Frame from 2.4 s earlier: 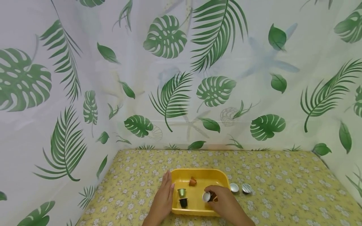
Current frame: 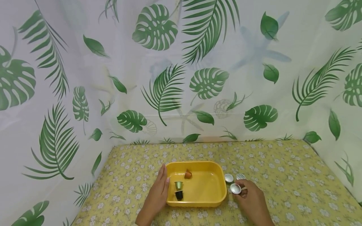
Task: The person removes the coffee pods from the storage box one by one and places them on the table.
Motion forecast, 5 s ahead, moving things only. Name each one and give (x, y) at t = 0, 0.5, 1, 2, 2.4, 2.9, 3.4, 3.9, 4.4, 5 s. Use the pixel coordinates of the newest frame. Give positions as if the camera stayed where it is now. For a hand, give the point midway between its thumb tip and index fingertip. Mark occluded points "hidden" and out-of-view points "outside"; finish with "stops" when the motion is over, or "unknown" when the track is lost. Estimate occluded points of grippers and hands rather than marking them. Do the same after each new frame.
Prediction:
right hand: (235, 183) (233, 184) (231, 184) (233, 184) (236, 184) (226, 178) (208, 182) (198, 183) (188, 183) (182, 186)

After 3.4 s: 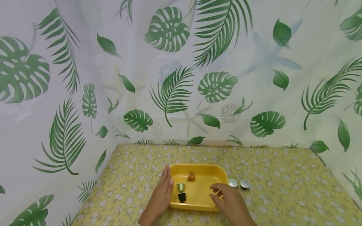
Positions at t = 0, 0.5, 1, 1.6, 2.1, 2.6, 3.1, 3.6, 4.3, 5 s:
black coffee pod: (182, 197) (182, 197) (182, 197) (182, 198) (185, 193) (185, 190) (187, 188) (196, 189) (209, 192) (223, 195)
right hand: (212, 186) (201, 186) (192, 186) (185, 189) (189, 189) (188, 184) (190, 182) (198, 183) (211, 185) (224, 188)

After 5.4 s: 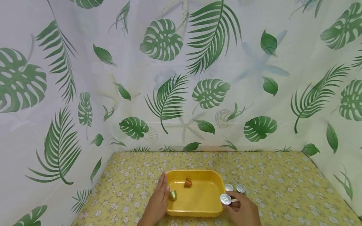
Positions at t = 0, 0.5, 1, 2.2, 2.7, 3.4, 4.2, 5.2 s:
black coffee pod: (226, 199) (234, 198) (242, 198) (245, 204) stops
right hand: (227, 193) (235, 191) (242, 193) (244, 198) stops

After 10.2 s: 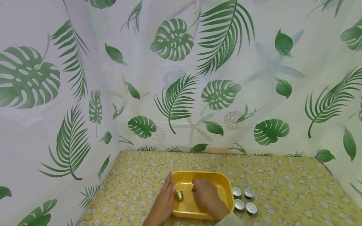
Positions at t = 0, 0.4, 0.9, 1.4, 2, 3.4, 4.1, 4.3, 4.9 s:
copper orange coffee pod: (193, 189) (194, 191) (195, 191) (195, 189) (196, 189) (212, 190) (224, 194) (226, 195) (232, 197)
right hand: (198, 186) (198, 186) (199, 186) (198, 186) (199, 184) (214, 185) (224, 187) (227, 188) (232, 190)

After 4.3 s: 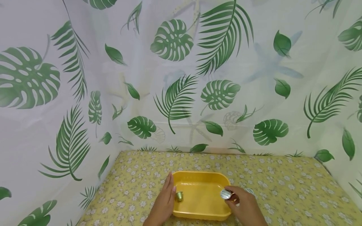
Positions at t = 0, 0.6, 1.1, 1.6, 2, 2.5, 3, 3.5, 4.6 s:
copper orange coffee pod: (226, 195) (232, 197) (244, 198) (255, 200) (258, 199) (263, 198) (262, 196) stops
right hand: (226, 188) (232, 190) (243, 191) (253, 193) (256, 192) (259, 191) (258, 190) (258, 189) (264, 189)

